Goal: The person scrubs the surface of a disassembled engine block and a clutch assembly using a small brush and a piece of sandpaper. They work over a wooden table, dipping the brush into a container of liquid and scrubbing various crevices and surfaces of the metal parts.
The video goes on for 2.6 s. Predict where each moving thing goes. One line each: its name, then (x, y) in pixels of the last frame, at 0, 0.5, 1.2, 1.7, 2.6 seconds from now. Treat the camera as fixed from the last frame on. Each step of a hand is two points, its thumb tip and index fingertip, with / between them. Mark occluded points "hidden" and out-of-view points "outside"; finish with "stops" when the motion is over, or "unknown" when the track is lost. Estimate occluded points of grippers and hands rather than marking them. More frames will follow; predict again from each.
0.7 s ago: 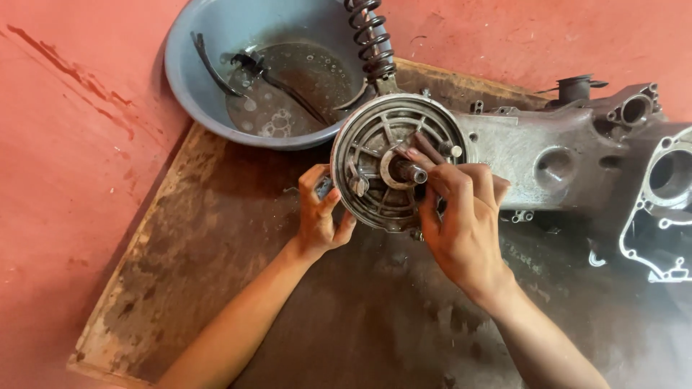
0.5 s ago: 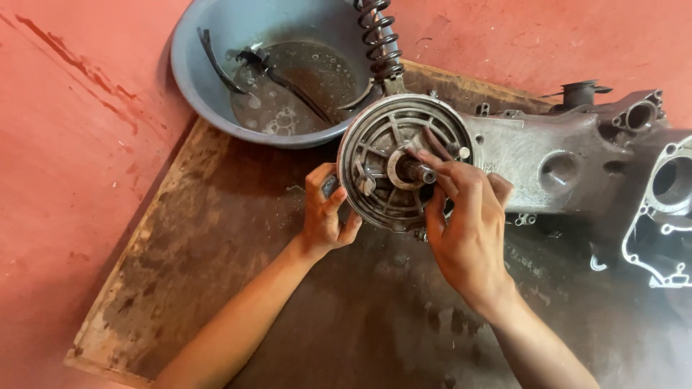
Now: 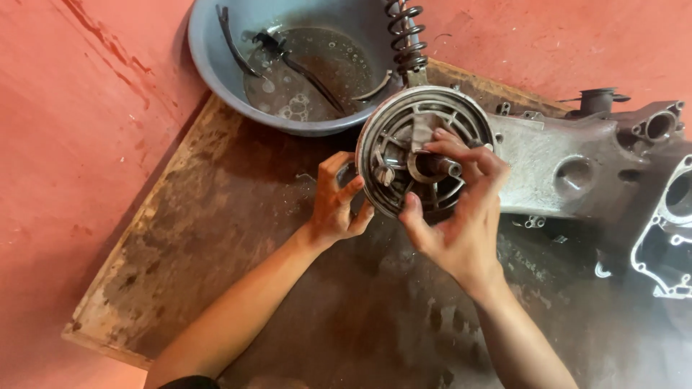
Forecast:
small gray piece of sandpaper: (423, 133) (408, 137) (424, 128) (405, 190) (469, 160)
right hand: (416, 189)/(465, 150) (398, 178)/(459, 135) (426, 180)/(479, 141) (426, 220)/(442, 218) (462, 209)/(467, 164)

